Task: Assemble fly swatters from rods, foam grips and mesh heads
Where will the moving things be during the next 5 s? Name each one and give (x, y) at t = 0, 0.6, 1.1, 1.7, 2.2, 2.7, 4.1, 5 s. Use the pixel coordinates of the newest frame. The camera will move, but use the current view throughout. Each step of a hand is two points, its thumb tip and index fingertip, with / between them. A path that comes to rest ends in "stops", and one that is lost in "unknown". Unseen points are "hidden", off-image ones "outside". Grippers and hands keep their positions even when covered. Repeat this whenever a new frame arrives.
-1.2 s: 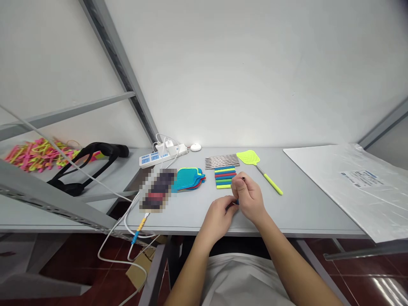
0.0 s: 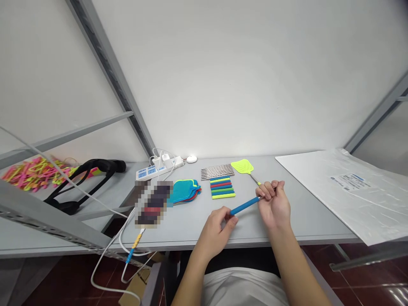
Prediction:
blue foam grip: (244, 207) (229, 212) (230, 218) (214, 236) (211, 232) hidden hidden (167, 219)
telescopic metal rod: (264, 196) (255, 203) (265, 208) (245, 231) hidden hidden hidden (157, 203)
blue mesh swatter head: (182, 190) (182, 190) (182, 190) (182, 190) (182, 190) (182, 190) (182, 190) (174, 194)
left hand: (235, 216)/(233, 224) (211, 213)/(211, 228) (210, 211)/(217, 226) (174, 205)/(185, 218) (190, 202)/(200, 216) (237, 162)/(237, 179) (223, 190)/(225, 203) (162, 206)/(170, 214)
right hand: (282, 178)/(276, 186) (269, 191)/(259, 194) (252, 209)/(246, 211) (227, 239)/(227, 231) (214, 235)/(209, 238) (220, 211)/(217, 216) (227, 192)/(224, 194) (175, 214)/(171, 193)

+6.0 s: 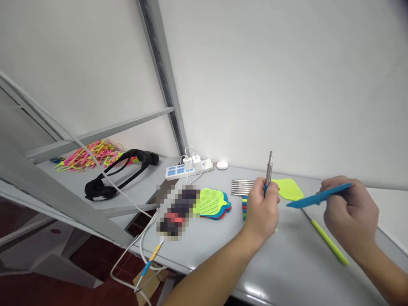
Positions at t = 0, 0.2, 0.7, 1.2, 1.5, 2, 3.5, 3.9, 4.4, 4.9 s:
blue foam grip: (266, 190) (271, 194) (283, 200) hidden hidden hidden hidden hidden (281, 230) (284, 235)
telescopic metal rod: (269, 168) (311, 180) (284, 182) (297, 209) (296, 215) (294, 211) (290, 211) (293, 212) (294, 214) (296, 220)
blue mesh swatter head: (321, 196) (329, 185) (310, 194) (336, 173) (327, 176) (332, 178) (317, 178) (318, 182) (317, 183) (325, 186)
left hand: (277, 184)/(274, 196) (297, 185)/(299, 199) (295, 191)/(292, 195) (293, 216)/(294, 225) (295, 220)/(295, 229) (295, 218)/(296, 228) (295, 213)/(293, 227) (295, 213)/(296, 228) (293, 207)/(300, 223) (296, 211)/(301, 228)
right hand: (330, 198)/(324, 191) (321, 190)/(320, 184) (286, 214)/(290, 184) (331, 178)/(314, 177) (321, 180)/(305, 181) (324, 180)/(310, 177) (299, 196)/(289, 193) (296, 198)/(298, 210) (297, 199)/(298, 212) (298, 201)/(302, 214)

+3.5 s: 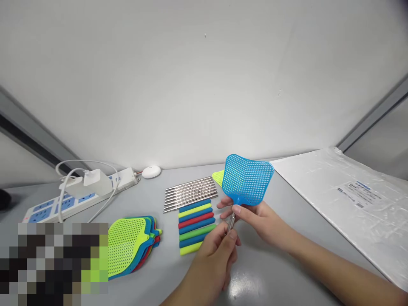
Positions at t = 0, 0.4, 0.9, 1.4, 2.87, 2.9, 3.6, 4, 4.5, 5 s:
blue foam grip: hidden hidden (220, 267) (224, 273) hidden hidden hidden hidden (164, 258) (146, 241)
telescopic metal rod: (231, 223) (234, 223) (233, 230) (236, 238) (254, 211) (252, 211) (258, 194) (264, 186) (284, 197) (265, 174)
blue mesh swatter head: (247, 179) (251, 182) (249, 185) (257, 190) (282, 157) (280, 157) (294, 143) (333, 134) (365, 155) (374, 133)
left hand: (235, 227)/(237, 243) (235, 227)/(239, 243) (231, 222)/(241, 240) (235, 226)/(243, 246) (243, 235)/(246, 251) (242, 235)/(246, 250) (240, 229)/(231, 253) (217, 226)/(213, 238) (221, 229)/(216, 238) (187, 206)/(174, 219)
right hand: (235, 205)/(225, 202) (234, 204)/(239, 217) (234, 209)/(238, 223) (234, 215)/(241, 228) (257, 174)/(272, 193) (254, 176)/(269, 195) (246, 190)/(258, 208) (277, 160)/(291, 179) (232, 207)/(248, 227) (279, 157)/(295, 176)

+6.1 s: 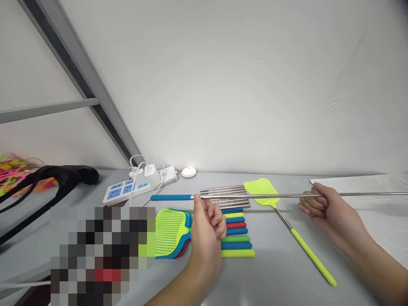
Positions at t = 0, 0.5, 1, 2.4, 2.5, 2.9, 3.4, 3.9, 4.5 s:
blue foam grip: (171, 197) (154, 195) (148, 200) (171, 207) (166, 203) (157, 199) (167, 208) (179, 198) (165, 197)
telescopic metal rod: (296, 196) (291, 190) (278, 195) (278, 209) (268, 204) (254, 196) (256, 209) (256, 209) (238, 197)
blue mesh swatter head: hidden hidden outside outside (391, 199) (371, 188) (363, 205) (384, 226) (354, 193)
left hand: (196, 193)/(209, 215) (184, 185)/(192, 199) (185, 191)/(198, 200) (204, 199)/(225, 207) (197, 196)/(216, 202) (187, 189)/(201, 194) (200, 198)/(221, 203) (202, 194)/(221, 198) (190, 188)/(208, 194)
right hand: (311, 183)/(329, 205) (320, 178)/(342, 198) (314, 179)/(326, 200) (303, 195)/(310, 224) (312, 188)/(317, 214) (332, 181)/(316, 190) (316, 199)/(292, 198) (315, 211)/(278, 198) (341, 196)/(315, 190)

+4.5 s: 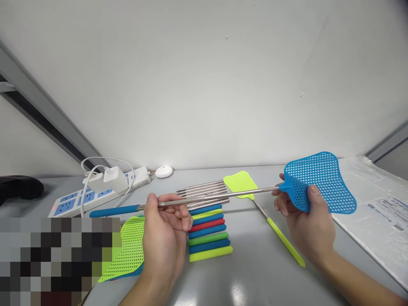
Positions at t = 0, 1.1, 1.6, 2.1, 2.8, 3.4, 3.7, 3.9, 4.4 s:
blue foam grip: (115, 211) (178, 236) (207, 216) (260, 240) (290, 240) (290, 243) (291, 246) (293, 248) (287, 244)
telescopic metal rod: (210, 197) (227, 225) (245, 202) (269, 204) (268, 203) (269, 203) (269, 206) (271, 207) (272, 204)
blue mesh swatter head: (317, 183) (287, 211) (293, 184) (288, 149) (255, 178) (257, 179) (257, 182) (257, 182) (261, 180)
lime green fly swatter: (261, 210) (261, 210) (261, 210) (261, 210) (261, 210) (261, 210) (261, 210) (270, 216) (270, 212)
left hand: (155, 194)/(177, 197) (200, 216)/(221, 203) (190, 204)/(200, 218) (262, 257)/(268, 258) (257, 257)/(265, 276) (272, 294)/(279, 293) (282, 303)/(286, 265) (302, 288)/(286, 238) (306, 276)/(284, 240)
right hand: (308, 185)/(286, 182) (268, 212)/(267, 240) (279, 190)/(271, 208) (266, 212)/(257, 223) (270, 207)/(287, 217) (271, 205)/(289, 217) (274, 210)/(289, 220) (277, 212)/(289, 224) (274, 210)/(283, 224)

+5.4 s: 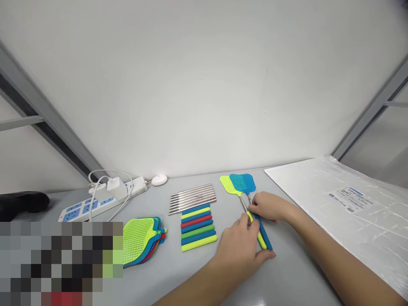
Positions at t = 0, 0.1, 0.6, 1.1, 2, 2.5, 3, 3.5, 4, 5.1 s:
lime green fly swatter: (244, 205) (244, 205) (243, 204) (241, 216) stops
telescopic metal rod: hidden hidden (191, 189) (191, 189) (190, 193) (207, 185) (266, 183) (270, 181) (256, 194) (242, 205)
lime green foam grip: (200, 243) (200, 243) (200, 243) (200, 243) (200, 243) (199, 250) (208, 281) (229, 231) (232, 235) (229, 236)
left hand: (276, 256)/(259, 231) (275, 256)/(259, 231) (275, 256)/(258, 230) (240, 272)/(231, 253) (236, 281)/(232, 284) (227, 274)/(230, 276) (206, 287)/(204, 283) (231, 224)/(228, 231) (238, 233)/(240, 247) (236, 236)/(238, 244)
right hand: (253, 207)/(260, 218) (253, 206)/(260, 218) (250, 204)/(263, 218) (242, 194)/(254, 205) (189, 194)/(192, 195) (214, 192)/(214, 187) (253, 182)/(261, 199) (264, 173)/(263, 192) (258, 179)/(250, 198) (241, 193)/(236, 209)

